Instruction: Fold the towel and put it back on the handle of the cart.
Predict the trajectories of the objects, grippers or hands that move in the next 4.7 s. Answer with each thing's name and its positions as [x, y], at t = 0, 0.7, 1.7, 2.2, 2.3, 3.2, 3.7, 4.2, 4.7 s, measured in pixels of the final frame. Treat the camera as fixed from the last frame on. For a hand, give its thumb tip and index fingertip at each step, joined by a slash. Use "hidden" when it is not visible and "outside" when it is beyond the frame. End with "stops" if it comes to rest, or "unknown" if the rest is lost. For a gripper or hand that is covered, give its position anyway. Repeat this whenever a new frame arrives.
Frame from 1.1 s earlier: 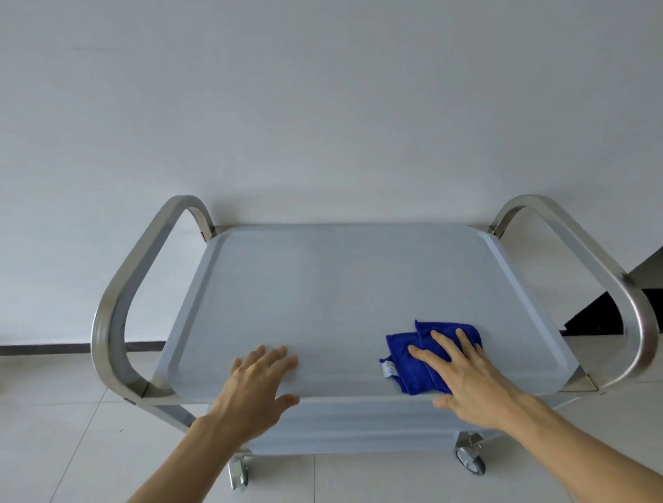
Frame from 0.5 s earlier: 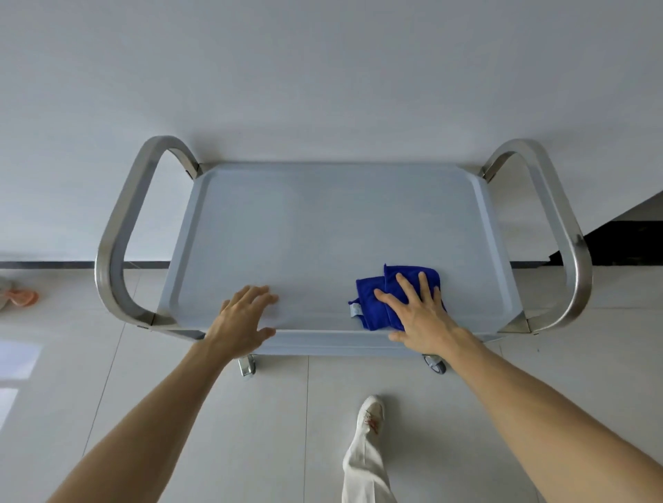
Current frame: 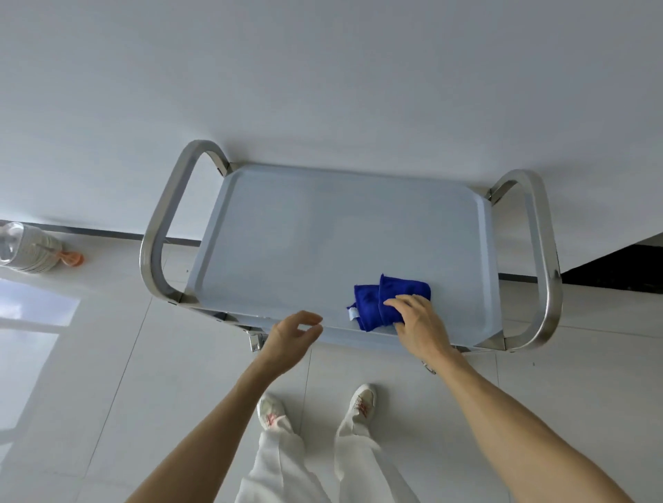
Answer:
blue towel: [390, 302] [340, 291] [304, 284] [293, 268] [282, 255] [211, 260] [149, 220] [165, 190] [164, 189]
left hand: [319, 326]/[321, 319] [318, 282]/[316, 263] [293, 231]/[296, 238] [246, 179]/[262, 187] [217, 150]/[239, 158] [77, 221]/[101, 216] [49, 162]/[62, 161] [87, 144]/[101, 140] [134, 196]/[150, 194]
right hand: [399, 324]/[389, 302] [341, 276]/[340, 271] [318, 279]/[304, 262] [327, 291]/[323, 287] [335, 293]/[328, 291] [298, 212]/[293, 232] [215, 186]/[206, 195] [220, 163]/[219, 168] [168, 195]/[159, 195]

